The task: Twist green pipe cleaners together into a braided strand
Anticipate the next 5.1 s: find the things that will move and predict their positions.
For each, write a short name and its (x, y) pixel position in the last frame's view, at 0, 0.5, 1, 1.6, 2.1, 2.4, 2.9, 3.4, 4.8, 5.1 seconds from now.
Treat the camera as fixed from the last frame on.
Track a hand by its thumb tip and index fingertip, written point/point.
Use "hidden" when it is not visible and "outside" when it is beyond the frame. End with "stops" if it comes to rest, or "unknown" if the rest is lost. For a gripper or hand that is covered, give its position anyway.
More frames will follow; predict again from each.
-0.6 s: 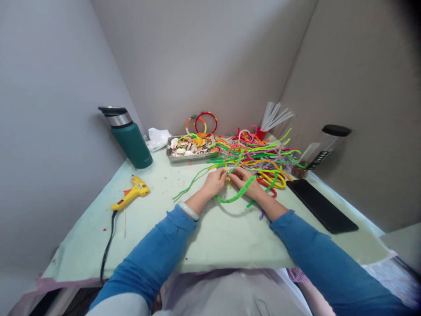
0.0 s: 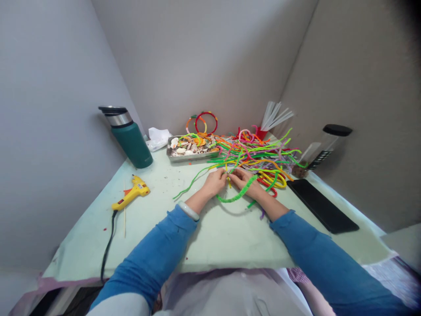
right hand: (230, 175)/(233, 180) (229, 175)/(232, 180) (231, 175)/(233, 180) (230, 175)/(233, 181) (230, 175)/(229, 179) (229, 174)/(230, 180) (229, 174)/(229, 171) (230, 174)/(234, 175) (228, 176)/(228, 179) (228, 176)/(227, 181)

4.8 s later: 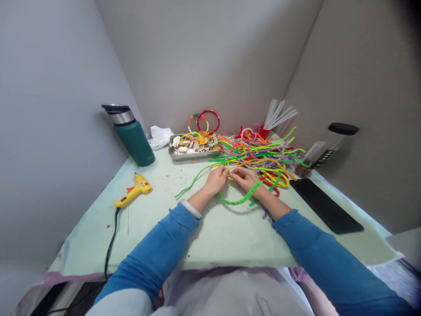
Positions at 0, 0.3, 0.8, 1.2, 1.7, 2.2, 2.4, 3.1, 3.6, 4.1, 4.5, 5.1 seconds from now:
green twisted pipe cleaner strand: (243, 200) (244, 200) (243, 198) (243, 198) (239, 192) (242, 196) (242, 197) stops
left hand: (227, 170)/(228, 177) (227, 170)/(228, 177) (226, 169)/(226, 175) (226, 169)/(226, 174) (219, 163)/(221, 167) (224, 167)/(226, 171) (225, 168)/(226, 172) (228, 170)/(228, 176) stops
right hand: (230, 175)/(230, 178) (230, 175)/(229, 180) (229, 176)/(229, 179) (229, 177)/(228, 180) (229, 179)/(227, 181) (229, 178)/(232, 186) (229, 180)/(233, 186) (231, 175)/(232, 179) (231, 174)/(231, 173) (232, 174)/(233, 180) stops

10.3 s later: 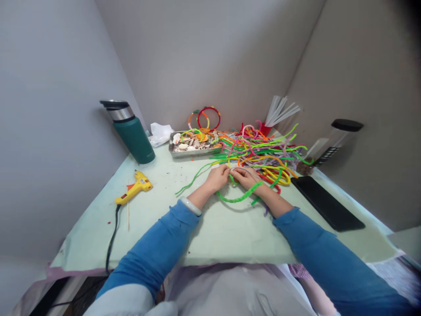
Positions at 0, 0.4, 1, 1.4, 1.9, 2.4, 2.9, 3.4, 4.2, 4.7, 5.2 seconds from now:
right hand: (232, 172)/(237, 180) (232, 172)/(236, 180) (232, 172)/(237, 181) (233, 172)/(237, 179) (234, 169)/(235, 177) (235, 168)/(235, 176) (235, 168)/(235, 176) (234, 170)/(232, 170) stops

